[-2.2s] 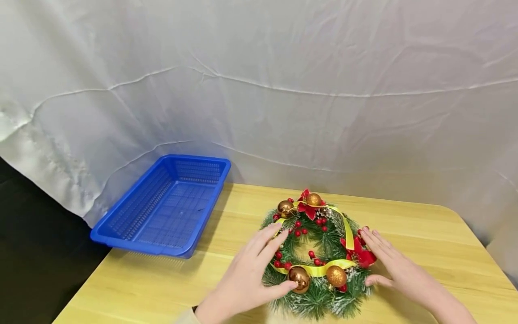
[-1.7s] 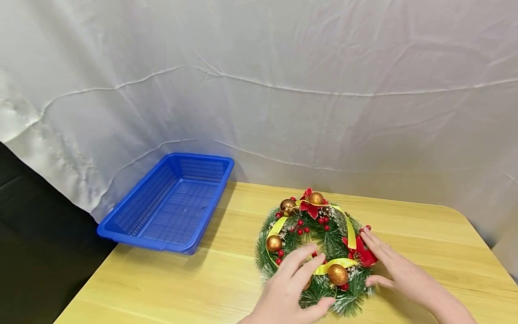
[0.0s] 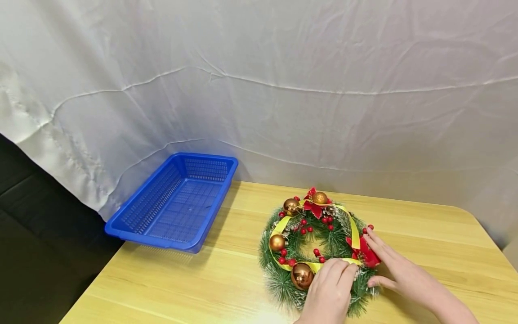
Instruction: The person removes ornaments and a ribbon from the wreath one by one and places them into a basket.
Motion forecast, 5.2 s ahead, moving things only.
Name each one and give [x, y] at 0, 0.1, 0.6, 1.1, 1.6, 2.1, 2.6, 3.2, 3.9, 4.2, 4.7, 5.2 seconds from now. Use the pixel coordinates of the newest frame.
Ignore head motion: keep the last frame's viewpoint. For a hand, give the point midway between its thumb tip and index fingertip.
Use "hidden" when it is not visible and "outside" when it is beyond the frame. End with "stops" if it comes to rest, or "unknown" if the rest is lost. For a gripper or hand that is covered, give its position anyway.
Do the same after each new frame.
small glittery gold ball ornament: hidden hidden hidden hidden [342, 257] [310, 239] [251, 216] [212, 211] [186, 213] [179, 215] [180, 218] [182, 225]
left hand: [350, 274] [353, 273] [358, 271] [359, 265] [348, 252] [317, 233] [257, 212] [216, 206] [190, 208] [182, 210] [186, 214] [188, 220]

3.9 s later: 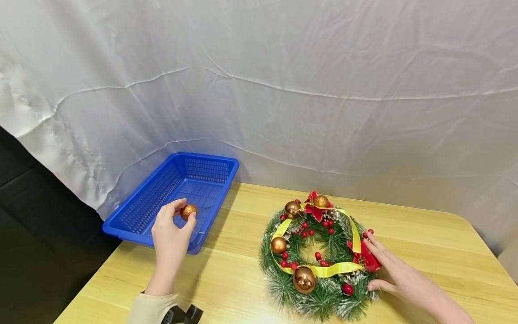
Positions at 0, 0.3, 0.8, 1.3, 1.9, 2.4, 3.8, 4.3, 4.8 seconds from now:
small glittery gold ball ornament: [189, 212] [180, 214] [182, 218] [183, 225] [191, 240] stops
left hand: [191, 208] [183, 210] [186, 214] [189, 221] [191, 217] [250, 236] [313, 280] [314, 281] [317, 276]

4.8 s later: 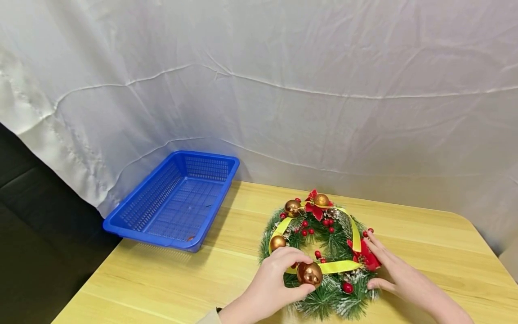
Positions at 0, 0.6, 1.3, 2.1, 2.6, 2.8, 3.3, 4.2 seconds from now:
large shiny bronze ball ornament: [310, 274] [294, 251] [252, 219] [221, 207] [202, 204] [196, 204] [185, 206] [170, 207]
left hand: [316, 275] [298, 252] [253, 220] [223, 207] [204, 202] [196, 203] [184, 204] [171, 203]

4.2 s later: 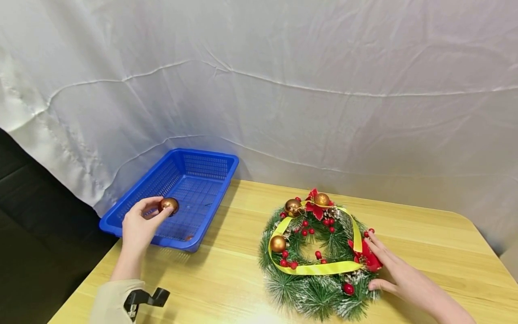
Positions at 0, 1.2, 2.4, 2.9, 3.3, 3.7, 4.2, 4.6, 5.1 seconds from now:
large shiny bronze ball ornament: [168, 206] [165, 217] [197, 203] stops
matte gold ball ornament: [278, 244] [278, 244] [278, 244] [278, 244] [278, 243] [278, 244] [278, 241] [277, 239] [274, 233]
left hand: [169, 203] [168, 210] [238, 210] [277, 236] [280, 241] [280, 243] [280, 241] [280, 239] [276, 233]

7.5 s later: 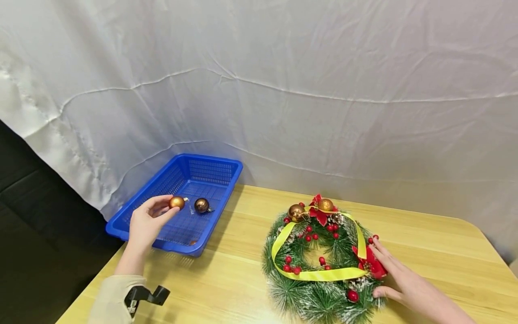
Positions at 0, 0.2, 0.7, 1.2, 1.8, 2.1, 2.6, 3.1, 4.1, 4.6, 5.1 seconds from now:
matte gold ball ornament: [176, 203] [173, 205] [170, 204] [189, 231] stops
shiny bronze ball ornament with gold loop: [296, 212] [296, 212] [296, 212] [296, 212] [296, 212] [296, 212] [296, 212] [296, 212] [297, 209] [295, 204] [276, 200]
left hand: [177, 203] [173, 204] [168, 202] [170, 202] [192, 189] [217, 189] [273, 203] [294, 208] [299, 210] [296, 203] [278, 199]

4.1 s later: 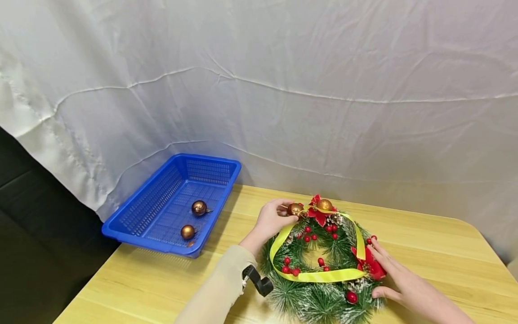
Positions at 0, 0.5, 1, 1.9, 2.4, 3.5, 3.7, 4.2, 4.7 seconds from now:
shiny bronze ball ornament with gold loop: [295, 210] [293, 204] [274, 200] [227, 205] [210, 203] [186, 198] [182, 200] [177, 201] [175, 208]
left hand: [298, 211] [295, 203] [276, 200] [228, 205] [211, 203] [187, 197] [182, 197] [178, 200] [177, 206]

